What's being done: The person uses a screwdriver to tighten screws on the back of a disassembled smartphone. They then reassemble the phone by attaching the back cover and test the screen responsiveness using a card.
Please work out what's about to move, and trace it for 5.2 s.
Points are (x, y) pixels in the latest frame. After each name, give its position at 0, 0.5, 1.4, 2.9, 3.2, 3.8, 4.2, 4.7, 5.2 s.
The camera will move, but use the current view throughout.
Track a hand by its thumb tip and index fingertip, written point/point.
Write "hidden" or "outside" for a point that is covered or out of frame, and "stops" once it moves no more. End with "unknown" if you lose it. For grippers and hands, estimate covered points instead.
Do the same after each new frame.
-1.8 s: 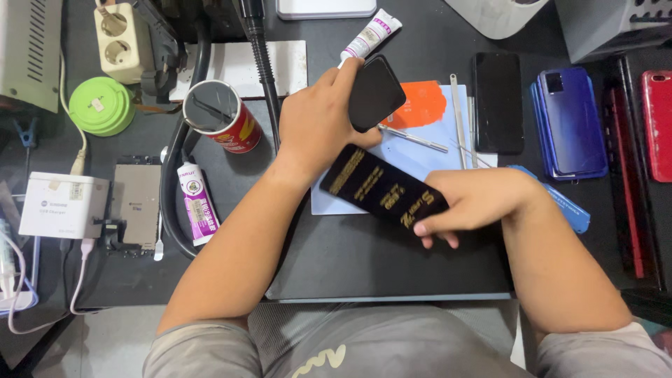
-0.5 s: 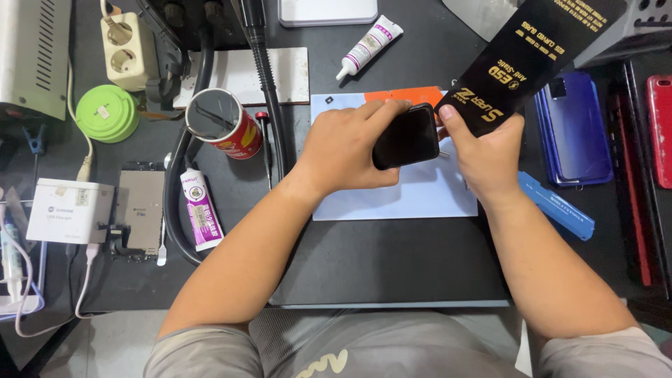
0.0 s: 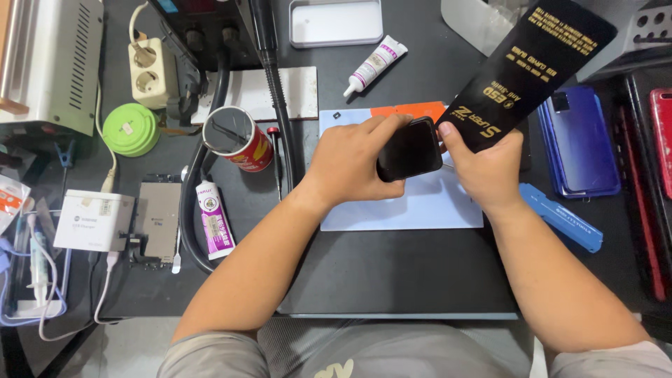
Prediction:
black smartphone: (399, 153) (400, 154) (401, 155) (406, 155) (392, 164) stops
black card with gold lettering: (522, 73) (519, 80) (518, 78) (527, 74) (491, 82) (459, 100) (450, 99) (465, 97) (447, 139)
left hand: (400, 178)/(408, 118) (399, 179)/(406, 119) (400, 180)/(408, 122) (407, 181)/(412, 118) (396, 190)/(395, 130) (390, 196)/(387, 140) (396, 199)/(385, 144) (395, 189)/(384, 141) (394, 191)/(387, 137)
right hand: (445, 126)/(448, 122) (443, 126)/(446, 126) (445, 128)/(446, 128) (447, 126)/(452, 124) (428, 140)/(430, 132) (419, 143)/(424, 130) (414, 145)/(417, 134) (416, 141)/(420, 132) (417, 140)/(422, 131)

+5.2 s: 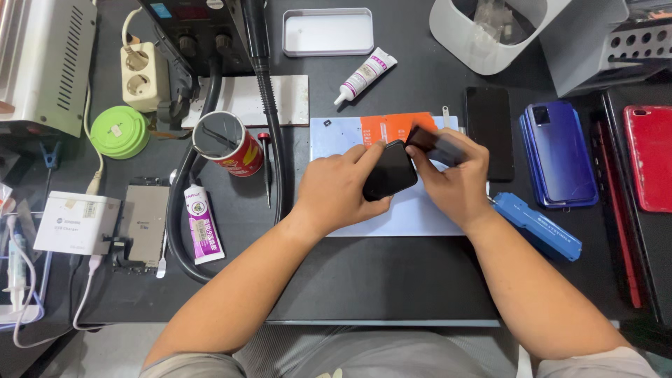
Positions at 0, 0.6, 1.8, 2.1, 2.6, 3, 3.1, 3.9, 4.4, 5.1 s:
black card with gold lettering: (439, 147) (478, 117) (493, 96) (490, 97) (497, 95) (506, 101) (514, 103) (470, 162) (475, 157) (494, 136)
left hand: (385, 197)/(379, 144) (390, 198)/(385, 149) (396, 198)/(390, 150) (397, 197)/(388, 148) (399, 202)/(390, 148) (406, 203)/(391, 146) (405, 203)/(390, 145) (396, 197)/(388, 142) stops
right hand: (409, 148)/(414, 138) (416, 146)/(423, 136) (422, 149)/(431, 144) (423, 152)/(431, 143) (429, 155)/(439, 143) (434, 166)/(444, 152) (434, 165)/(444, 152) (421, 151)/(430, 142) stops

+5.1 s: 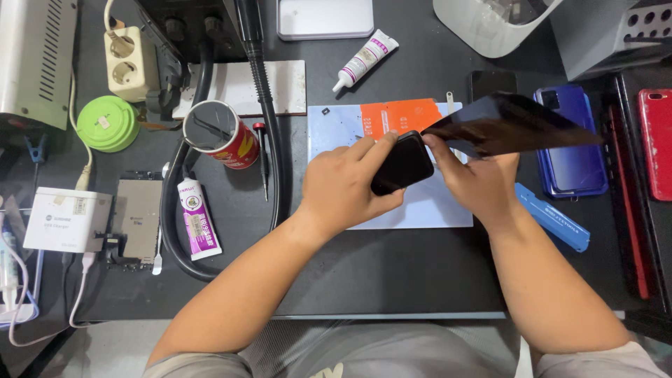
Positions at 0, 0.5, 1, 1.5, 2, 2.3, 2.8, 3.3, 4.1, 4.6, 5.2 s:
black card with gold lettering: (506, 126) (524, 98) (516, 105) (517, 84) (488, 129) (495, 117) (466, 129) (498, 113) (479, 114) (458, 122) (421, 103)
left hand: (400, 190)/(393, 133) (400, 191)/(394, 137) (398, 191)/(393, 137) (405, 188)/(389, 136) (401, 191)/(391, 133) (403, 191)/(393, 132) (398, 186)/(387, 133) (396, 192)/(389, 133) (398, 190)/(387, 132) (394, 191)/(386, 136) (396, 203)/(381, 141)
right hand: (426, 137)/(433, 132) (430, 144)/(439, 137) (425, 146)/(432, 137) (429, 145)/(441, 139) (427, 146)/(438, 140) (426, 143)/(436, 131) (423, 145)/(431, 136) (421, 145)/(429, 137) (420, 140)/(427, 131) (422, 140)/(423, 134) (411, 146)/(415, 139)

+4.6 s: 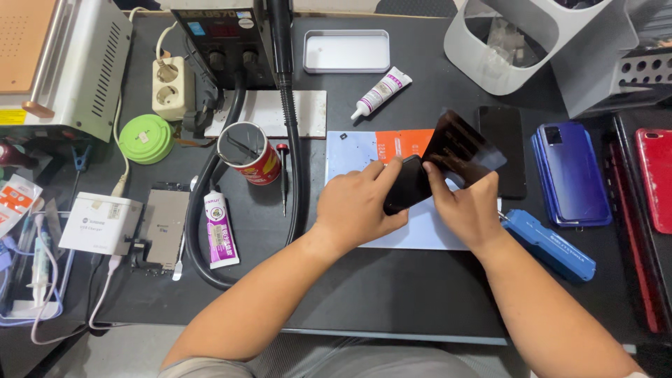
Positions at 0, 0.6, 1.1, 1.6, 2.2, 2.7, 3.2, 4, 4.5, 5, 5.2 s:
black smartphone: (403, 187) (397, 197) (400, 200) (404, 197) (402, 193) stops
black card with gold lettering: (461, 150) (428, 134) (415, 146) (494, 113) (498, 131) (506, 122) (505, 120) (510, 125) (454, 170) (467, 161) (452, 156)
left hand: (403, 210)/(396, 160) (404, 222)/(391, 166) (408, 227)/(395, 169) (407, 219)/(402, 172) (406, 213)/(402, 163) (414, 211)/(401, 165) (415, 211)/(400, 165) (415, 213)/(403, 166) (414, 211)/(400, 159) (410, 212)/(398, 159) (408, 211)/(397, 159)
right hand: (429, 165)/(430, 160) (418, 171)/(422, 166) (418, 170)/(420, 161) (437, 162)/(437, 159) (433, 169)/(440, 157) (436, 167)/(442, 153) (435, 167)/(438, 154) (437, 172)/(447, 161) (430, 168)/(437, 162) (429, 164)/(435, 160) (427, 164)/(434, 155)

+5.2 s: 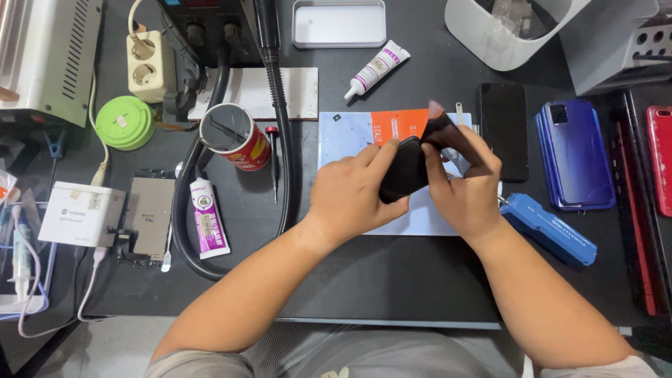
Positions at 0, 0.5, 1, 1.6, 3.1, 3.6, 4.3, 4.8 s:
black smartphone: (399, 174) (401, 191) (403, 179) (403, 178) (408, 182) (407, 184) (399, 186) (394, 192)
black card with gold lettering: (454, 138) (406, 147) (509, 86) (511, 90) (538, 97) (529, 113) (430, 130) (419, 130)
left hand: (404, 197)/(392, 141) (401, 213)/(395, 159) (416, 200)/(401, 153) (413, 196)/(399, 150) (416, 202)/(404, 150) (416, 203)/(404, 151) (402, 211)/(389, 157) (397, 217)/(391, 155)
right hand: (425, 146)/(433, 137) (419, 148)/(422, 140) (437, 144)/(439, 146) (435, 147)/(439, 139) (444, 149)/(448, 146) (439, 152)/(447, 146) (419, 155)/(418, 140) (417, 161)/(411, 157)

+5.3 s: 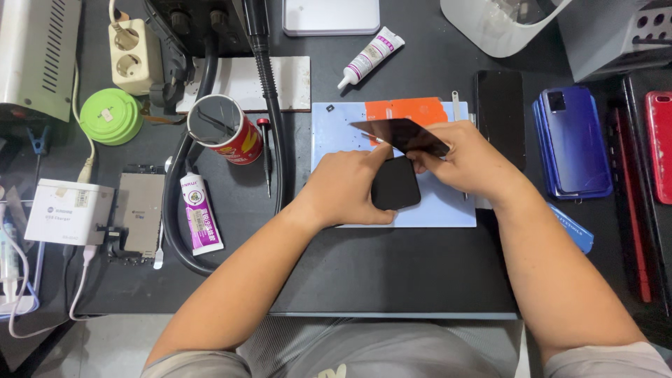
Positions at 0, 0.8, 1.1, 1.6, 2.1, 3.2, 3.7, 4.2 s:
black card with gold lettering: (402, 136) (396, 146) (396, 147) (405, 151) (404, 151) (400, 137) (394, 131) (433, 148)
left hand: (390, 213)/(383, 163) (383, 221)/(391, 169) (383, 221)/(377, 176) (382, 223)/(388, 158) (383, 223)/(373, 177) (384, 225)/(377, 169) (382, 225)/(374, 172) (383, 208)/(382, 141)
right hand: (419, 156)/(409, 151) (416, 166)/(406, 164) (418, 167)/(404, 161) (415, 168)/(409, 162) (415, 168)/(406, 158) (409, 174)/(401, 165) (413, 175)/(407, 162) (429, 174)/(430, 157)

